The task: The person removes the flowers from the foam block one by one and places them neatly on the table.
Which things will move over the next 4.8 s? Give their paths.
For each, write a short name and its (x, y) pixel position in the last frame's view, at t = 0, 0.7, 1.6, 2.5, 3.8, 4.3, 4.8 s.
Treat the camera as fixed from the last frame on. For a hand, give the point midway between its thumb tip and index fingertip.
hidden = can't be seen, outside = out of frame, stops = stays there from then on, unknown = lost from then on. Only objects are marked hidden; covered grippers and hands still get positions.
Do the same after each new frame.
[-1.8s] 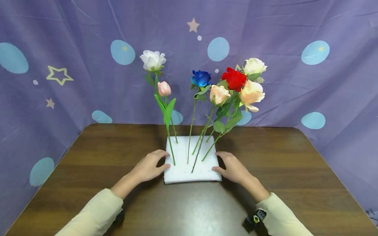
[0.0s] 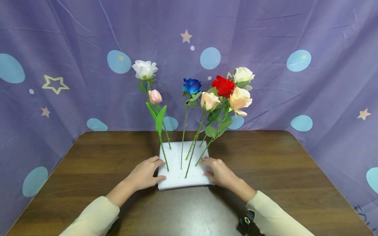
right hand: (198, 167) (197, 170) (196, 171) (196, 171) (200, 176) (203, 173) (204, 171)

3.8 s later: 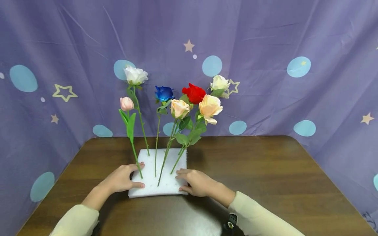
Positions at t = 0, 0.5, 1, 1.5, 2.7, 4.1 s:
right hand: (173, 184) (176, 181) (177, 178) (177, 173) (175, 159) (176, 153)

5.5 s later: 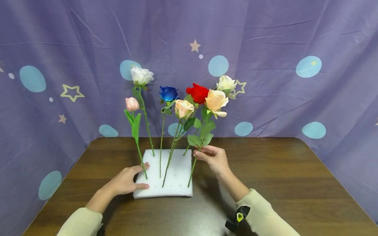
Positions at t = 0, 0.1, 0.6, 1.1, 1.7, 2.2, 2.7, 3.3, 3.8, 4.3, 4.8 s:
large peach rose with leafy stem: (207, 129) (208, 130) (215, 133) (223, 135) (229, 141) (241, 145) (250, 147) (258, 147) (262, 147) (269, 147) (272, 149)
right hand: (192, 151) (195, 152) (204, 154) (212, 155) (222, 157) (235, 159) (246, 161) (255, 161) (259, 162) (268, 162) (274, 164)

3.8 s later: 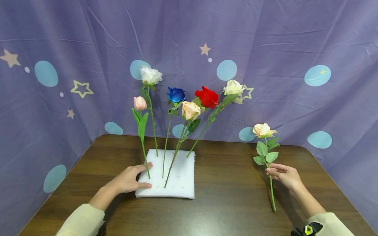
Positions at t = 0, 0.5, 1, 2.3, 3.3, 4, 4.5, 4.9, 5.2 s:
large peach rose with leafy stem: (266, 153) (274, 154) (277, 155) (279, 163) stops
right hand: (263, 168) (271, 169) (278, 171) (281, 175) (276, 155) (254, 150) (240, 151) (229, 153) (214, 159)

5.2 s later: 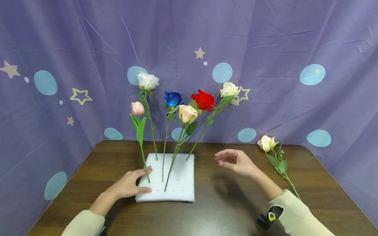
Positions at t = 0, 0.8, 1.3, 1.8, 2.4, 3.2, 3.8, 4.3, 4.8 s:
right hand: (213, 160) (190, 169) (180, 168) (171, 164) (169, 162) (167, 162) (165, 162) (166, 161) (173, 164)

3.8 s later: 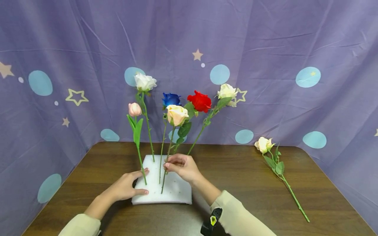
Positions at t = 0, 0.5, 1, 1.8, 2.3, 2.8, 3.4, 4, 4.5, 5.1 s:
small peach rose with thin stem: (172, 140) (173, 139) (178, 141) (205, 146) (220, 147) (235, 150) (249, 156) (256, 161) (261, 165) (262, 166)
right hand: (162, 163) (164, 163) (170, 165) (192, 168) (211, 167) (228, 167) (243, 172) (254, 177) (262, 179) (264, 175)

